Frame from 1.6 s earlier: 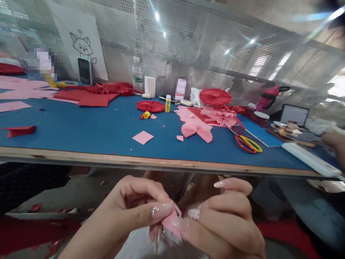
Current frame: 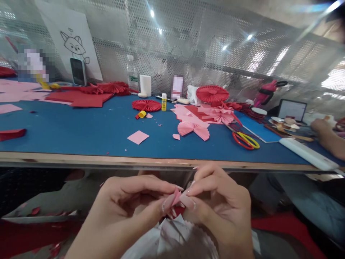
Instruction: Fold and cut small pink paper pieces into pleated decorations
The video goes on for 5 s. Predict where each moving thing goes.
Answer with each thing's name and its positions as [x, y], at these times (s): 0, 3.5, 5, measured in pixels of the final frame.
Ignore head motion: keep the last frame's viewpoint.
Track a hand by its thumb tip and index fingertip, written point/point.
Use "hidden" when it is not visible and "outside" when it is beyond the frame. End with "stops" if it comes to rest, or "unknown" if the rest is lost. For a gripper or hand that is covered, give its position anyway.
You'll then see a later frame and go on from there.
left hand: [179, 198]/[178, 193] [177, 193]/[161, 194] [182, 210]/[156, 188]
right hand: [183, 197]/[186, 199] [181, 187]/[185, 186] [174, 186]/[185, 194]

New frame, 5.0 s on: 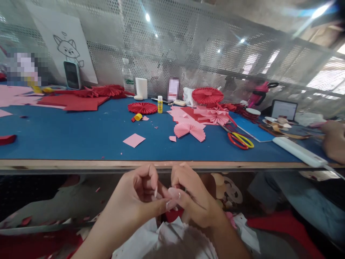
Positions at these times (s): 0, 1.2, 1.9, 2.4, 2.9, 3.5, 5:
left hand: [177, 212]/[151, 192] [156, 204]/[145, 221] unknown
right hand: [170, 188]/[181, 197] [162, 186]/[162, 209] [130, 249]/outside [166, 196]/[167, 217] [198, 193]/[179, 213] [174, 201]/[169, 212] [179, 187]/[178, 193]

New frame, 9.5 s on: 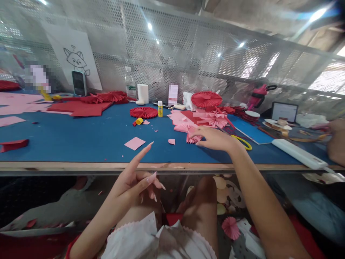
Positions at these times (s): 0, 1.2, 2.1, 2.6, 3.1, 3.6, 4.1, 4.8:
small folded pink paper: hidden [129, 142] [128, 145] [130, 148] [152, 148] [160, 160] [156, 160] [152, 198]
left hand: [158, 172]/[148, 147] [130, 137]/[126, 129] [133, 143]/[132, 134] [135, 143]/[132, 133] [156, 144]/[154, 130] [163, 155]/[158, 138] [152, 160]/[146, 147] [155, 193]/[156, 161]
right hand: [199, 143]/[189, 140] [152, 176]/[158, 154] [156, 174]/[169, 148] [150, 170]/[163, 148] [171, 161]/[171, 152] [163, 155]/[160, 151] [160, 158]/[158, 160] [154, 208]/[152, 202]

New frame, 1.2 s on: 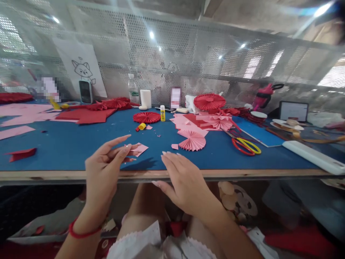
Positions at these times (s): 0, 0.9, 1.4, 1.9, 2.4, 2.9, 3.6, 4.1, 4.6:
small folded pink paper: [131, 150] [130, 153] [133, 156] [155, 156] [162, 168] [158, 169] [154, 213] [157, 225] [169, 210]
left hand: [132, 145]/[128, 136] [135, 151]/[134, 141] [137, 151]/[135, 140] [158, 152]/[156, 136] [165, 164]/[161, 145] [155, 170]/[148, 155] [157, 207]/[158, 170] [163, 214]/[168, 180] [167, 199]/[162, 219]
right hand: [155, 185]/[161, 161] [159, 182]/[172, 155] [153, 178]/[166, 155] [175, 169]/[175, 158] [166, 163]/[162, 159] [162, 167]/[160, 169] [156, 226]/[154, 219] [161, 228]/[155, 233] [170, 216]/[162, 226]

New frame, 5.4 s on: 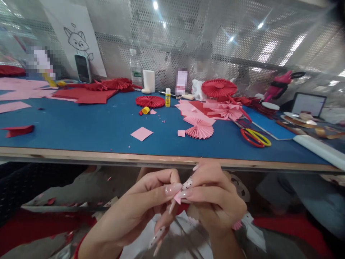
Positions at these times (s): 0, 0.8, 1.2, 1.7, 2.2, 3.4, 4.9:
small folded pink paper: [178, 197] [189, 200] [190, 204] [187, 202] [184, 194] hidden [191, 203]
left hand: [179, 184]/[172, 201] [180, 197]/[180, 219] [187, 193]/[179, 220] [195, 188]/[181, 216] [189, 180]/[178, 205] [185, 211]/[190, 223] [183, 203]/[182, 226]
right hand: [191, 191]/[183, 197] [195, 193]/[196, 202] [194, 198]/[191, 208] [187, 200]/[189, 207] [189, 189]/[189, 200] [198, 200]/[198, 201] [197, 200]/[190, 207]

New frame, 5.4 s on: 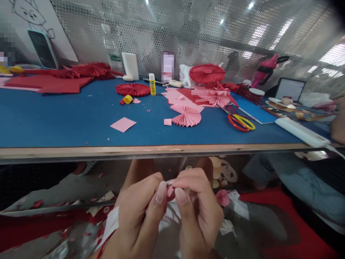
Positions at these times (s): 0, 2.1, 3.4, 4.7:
small folded pink paper: [170, 184] [175, 202] [177, 185] [165, 197]
left hand: [161, 189]/[158, 215] [170, 193]/[160, 221] [153, 182]/[151, 203] [167, 200]/[165, 212]
right hand: [176, 188]/[169, 190] [183, 204]/[179, 199] [182, 177]/[179, 195] [162, 182]/[171, 197]

